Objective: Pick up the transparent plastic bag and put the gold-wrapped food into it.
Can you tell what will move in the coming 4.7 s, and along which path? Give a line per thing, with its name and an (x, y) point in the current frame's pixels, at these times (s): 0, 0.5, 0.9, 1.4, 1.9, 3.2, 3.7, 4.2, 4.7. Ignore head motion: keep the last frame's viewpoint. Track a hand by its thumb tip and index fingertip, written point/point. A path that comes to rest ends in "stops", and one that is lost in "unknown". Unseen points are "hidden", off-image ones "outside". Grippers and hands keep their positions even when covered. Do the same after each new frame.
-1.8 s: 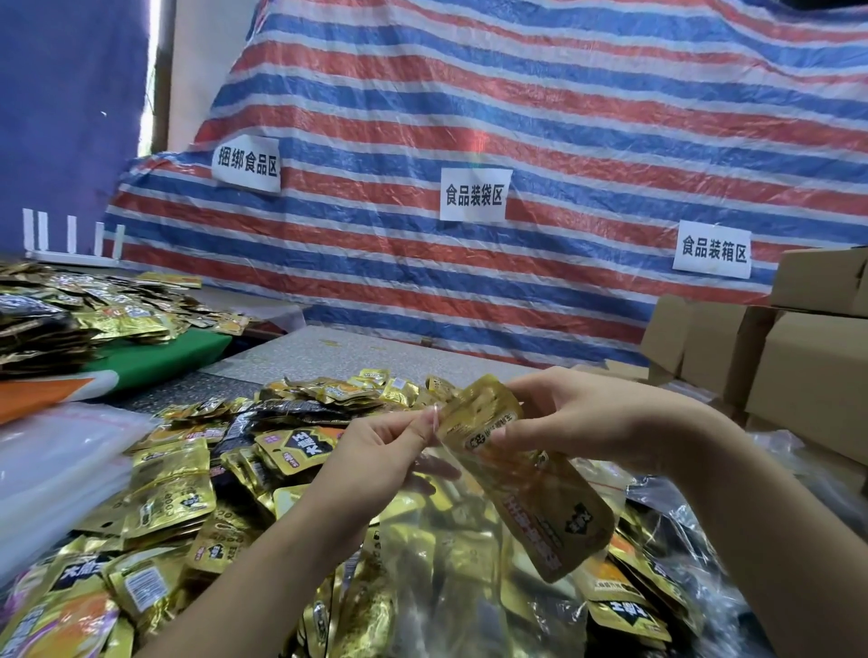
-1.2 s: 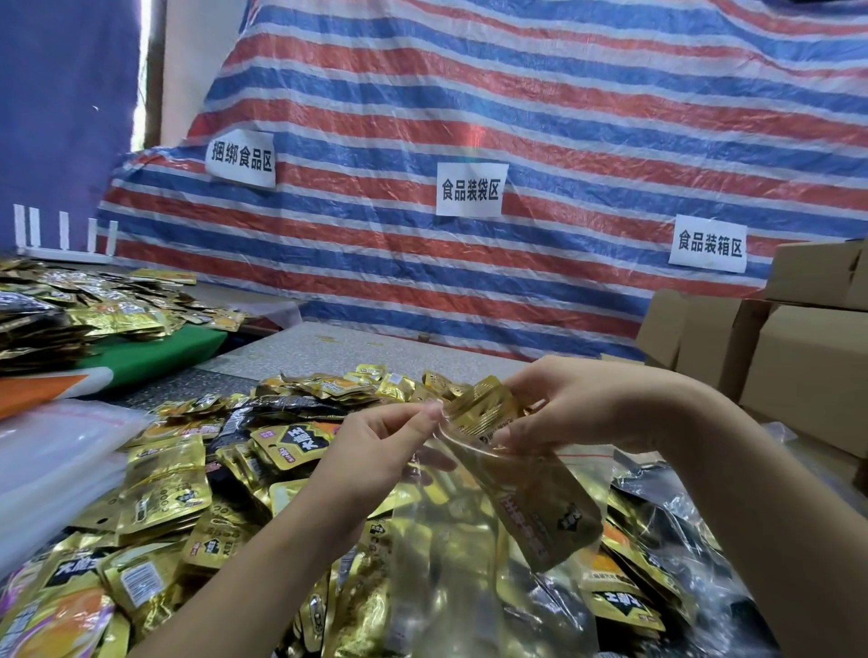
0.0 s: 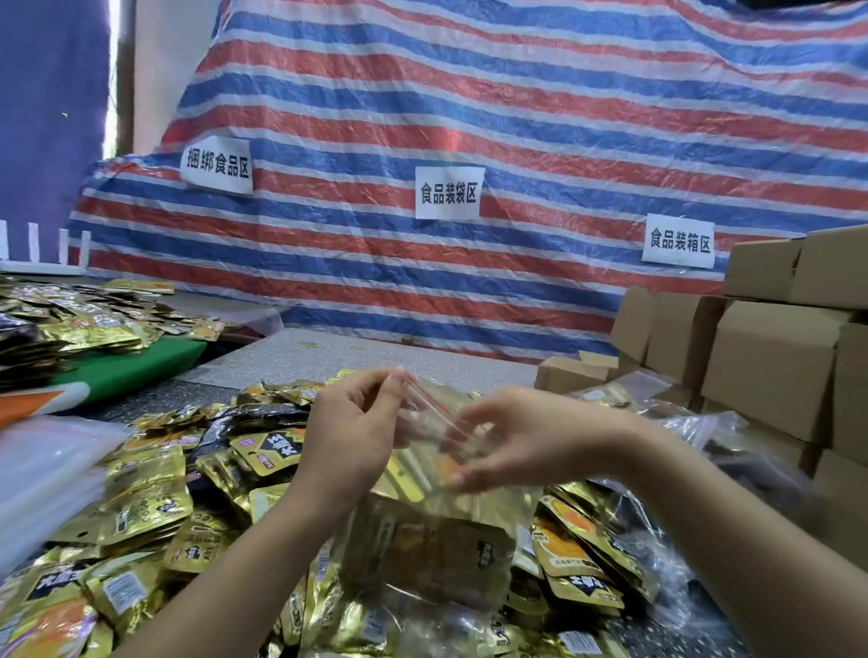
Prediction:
transparent zip bag: (427, 522) (458, 422) (408, 484) (393, 485) (389, 488) (389, 498) (385, 498) (391, 503) (395, 510)
gold snack packet: (427, 549) (443, 518) (385, 575) (380, 558) (374, 556) (372, 565) (368, 565) (375, 568) (377, 573)
gold snack packet: hidden hidden hidden hidden (473, 357) (449, 328) (423, 378) (435, 401) (444, 403)
left hand: (400, 367)/(421, 387) (402, 255)/(420, 288) (357, 316)/(374, 341) (335, 371)/(347, 383) (337, 372)/(357, 384) (353, 377)/(373, 379) (350, 373)/(374, 380) (351, 376)/(375, 394) (355, 375)/(379, 392)
right hand: (439, 477)/(441, 467) (505, 343)/(504, 346) (501, 361)/(489, 378) (416, 432)/(413, 420) (485, 361)/(469, 368) (457, 309)/(450, 300) (423, 367)/(408, 349) (419, 382)/(407, 381) (427, 385)/(416, 384)

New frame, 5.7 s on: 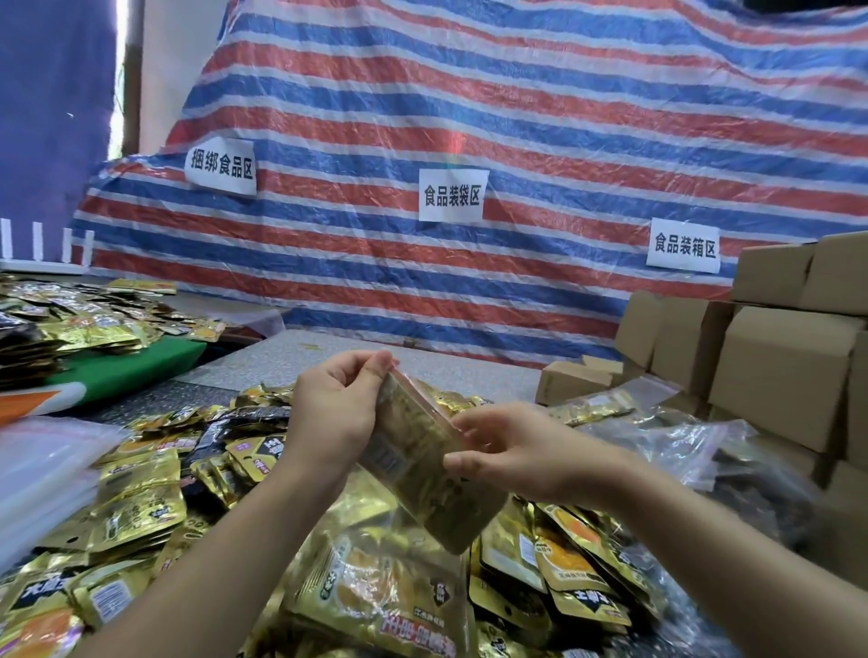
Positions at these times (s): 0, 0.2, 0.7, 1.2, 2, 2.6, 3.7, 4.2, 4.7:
transparent zip bag: (400, 516) (403, 501) (476, 411) (492, 488) (487, 460) (491, 460) (483, 486) (484, 435) (486, 430)
gold snack packet: (380, 594) (379, 592) (446, 513) (485, 600) (467, 559) (477, 564) (475, 588) (433, 537) (411, 534)
gold snack packet: (427, 461) (454, 438) (473, 440) (495, 508) (480, 500) (486, 500) (483, 507) (472, 469) (478, 461)
left hand: (385, 348)/(405, 363) (397, 330)/(417, 354) (428, 252)/(443, 271) (439, 319)/(442, 343) (450, 325)/(448, 349) (464, 342)/(467, 356) (457, 341)/(462, 358) (461, 290)/(462, 322) (477, 241)/(489, 271)
right hand: (444, 448)/(435, 455) (480, 413)/(471, 428) (554, 333)/(530, 320) (547, 374)/(542, 377) (451, 342)/(458, 349) (460, 349)/(461, 361) (448, 345)/(454, 357) (454, 299)/(467, 317) (474, 265)/(487, 285)

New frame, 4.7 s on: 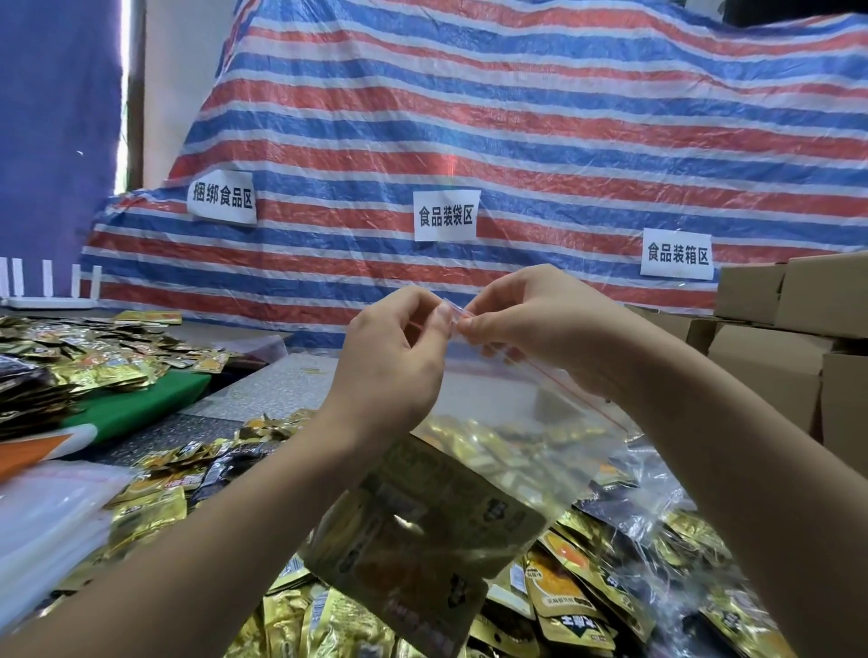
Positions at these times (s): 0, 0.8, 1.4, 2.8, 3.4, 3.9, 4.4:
transparent zip bag: (461, 475) (438, 469) (441, 478) (500, 482) (584, 420) (634, 465) (621, 492)
gold snack packet: (393, 577) (380, 569) (390, 585) (455, 568) (553, 482) (600, 509) (580, 523)
gold snack packet: (454, 505) (424, 502) (432, 509) (481, 501) (589, 413) (627, 462) hidden
left hand: (447, 301)/(460, 327) (402, 300)/(411, 328) (400, 307)/(410, 331) (498, 323)/(500, 354) (408, 337)/(421, 348) (363, 479)/(382, 498) (340, 480)/(360, 513)
right hand: (446, 321)/(459, 338) (488, 375)/(500, 396) (510, 398)/(550, 434) (628, 462)/(547, 440) (581, 448)/(579, 462) (644, 496)/(664, 513) (570, 452)/(586, 486)

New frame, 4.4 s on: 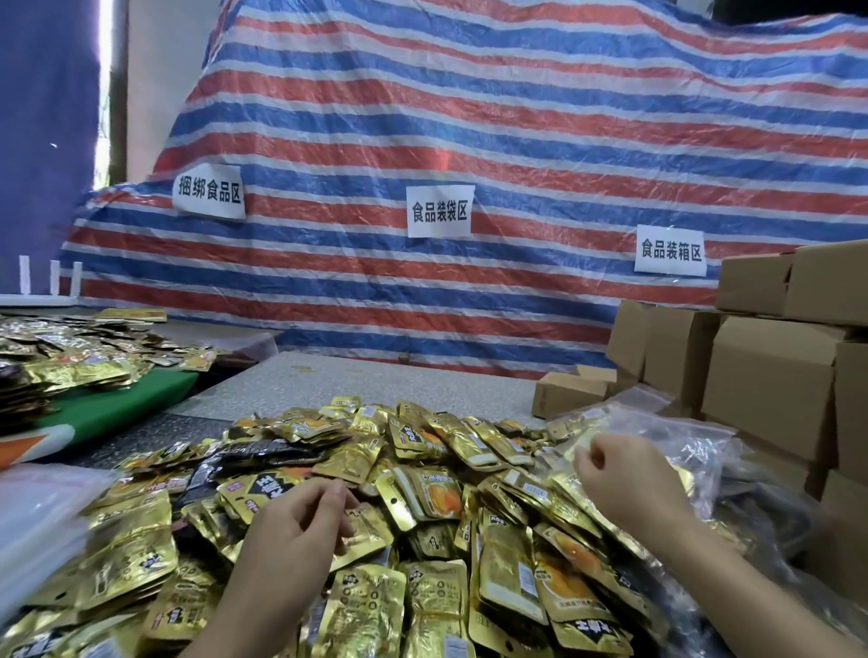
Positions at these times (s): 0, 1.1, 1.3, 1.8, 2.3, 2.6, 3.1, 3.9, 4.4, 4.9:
transparent zip bag: hidden hidden hidden outside (314, 401) (433, 477) (481, 509) (477, 522) (482, 525) (495, 532)
left hand: (338, 481)/(360, 516) (96, 501)/(63, 513) (78, 529)/(65, 539) (98, 453)/(92, 465) (321, 390)/(332, 387) (449, 482)/(465, 490) (473, 576)/(505, 554) (486, 576)/(460, 590) (478, 584)/(472, 582) (476, 570)/(463, 592)
right hand: (579, 449)/(597, 483) (531, 540)/(562, 588) (526, 541)/(556, 589) (526, 540)/(555, 589) (523, 541)/(548, 590) (522, 525)/(545, 587) (512, 517)/(504, 576) (473, 550)/(460, 572) (468, 568)/(471, 600) (480, 569)/(482, 595)

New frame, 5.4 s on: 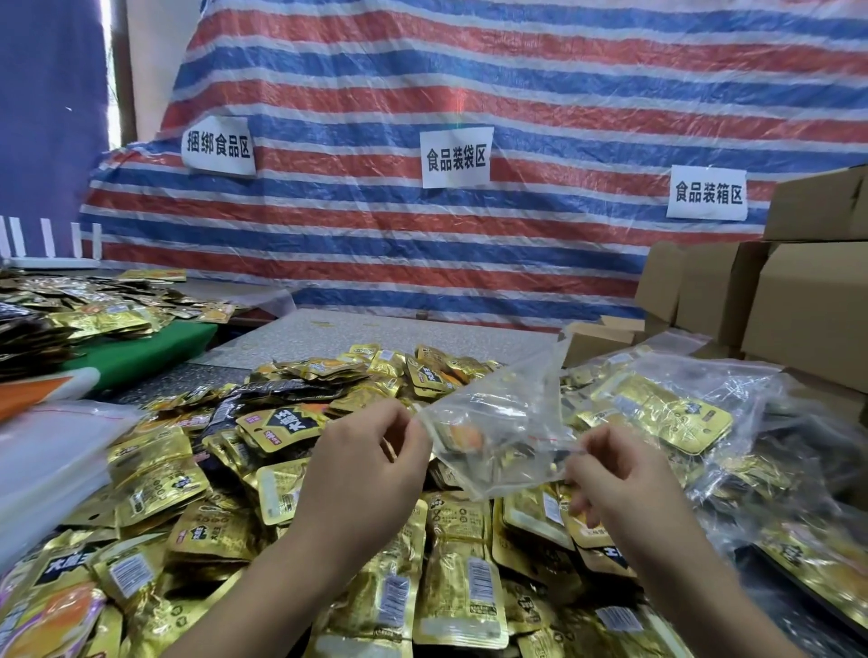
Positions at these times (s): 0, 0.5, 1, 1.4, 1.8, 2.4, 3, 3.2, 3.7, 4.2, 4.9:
transparent zip bag: (499, 427) (482, 426) (499, 388) (507, 409) (476, 491) (416, 494) (420, 496) (416, 501) (411, 504) (408, 518) (402, 526)
gold snack packets with orange picture: hidden hidden hidden hidden hidden hidden (472, 401) (486, 377) (509, 380) (515, 355) (485, 395)
left hand: (422, 417)/(414, 458) (432, 414)/(430, 453) (456, 436)/(450, 364) (379, 251)/(422, 291) (386, 342)/(415, 373) (347, 371)/(383, 413) (367, 393)/(389, 431) (364, 388)/(390, 422) (361, 385)/(392, 418) (376, 391)/(396, 421) (377, 391)/(401, 425)
right hand: (560, 456)/(564, 455) (526, 421)/(526, 370) (542, 306)/(528, 328) (563, 253)/(548, 278) (522, 365)/(530, 400) (440, 456)/(434, 415) (460, 409)/(451, 401) (489, 367)/(478, 386) (494, 377)/(484, 382) (507, 366)/(490, 363) (481, 416)/(476, 390)

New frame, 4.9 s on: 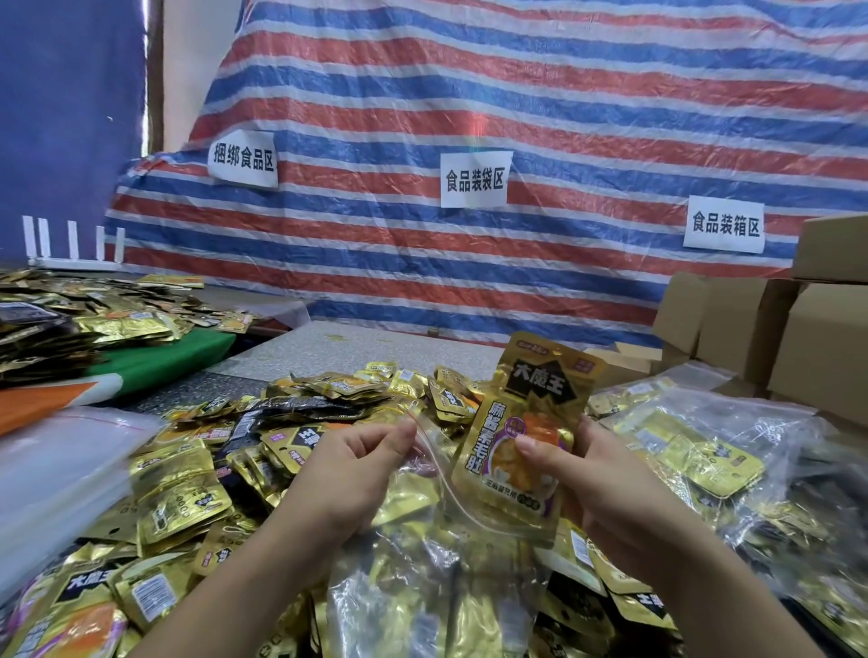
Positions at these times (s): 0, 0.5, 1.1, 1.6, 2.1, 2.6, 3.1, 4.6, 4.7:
transparent zip bag: (434, 563) (425, 569) (415, 570) (405, 571) (438, 578) (471, 582) (513, 582) (459, 496) (451, 491)
gold snack packets with orange picture: (526, 431) (496, 481) (497, 516) (467, 493) (495, 444) (527, 406) (517, 447) (464, 564) (471, 564)
left hand: (412, 420)/(432, 454) (416, 422)/(437, 471) (427, 434)/(446, 472) (405, 410)/(434, 430) (445, 434)/(451, 448) (506, 459)/(505, 477) (520, 455)/(530, 435) (436, 302)/(464, 347) (414, 316)/(447, 355)
right hand: (517, 451)/(508, 422) (500, 482)/(482, 478) (487, 483)/(504, 531) (492, 464)/(470, 488) (515, 397)/(493, 433) (557, 372)/(513, 388) (547, 398)/(506, 424) (578, 397)/(570, 423) (558, 458)/(557, 468)

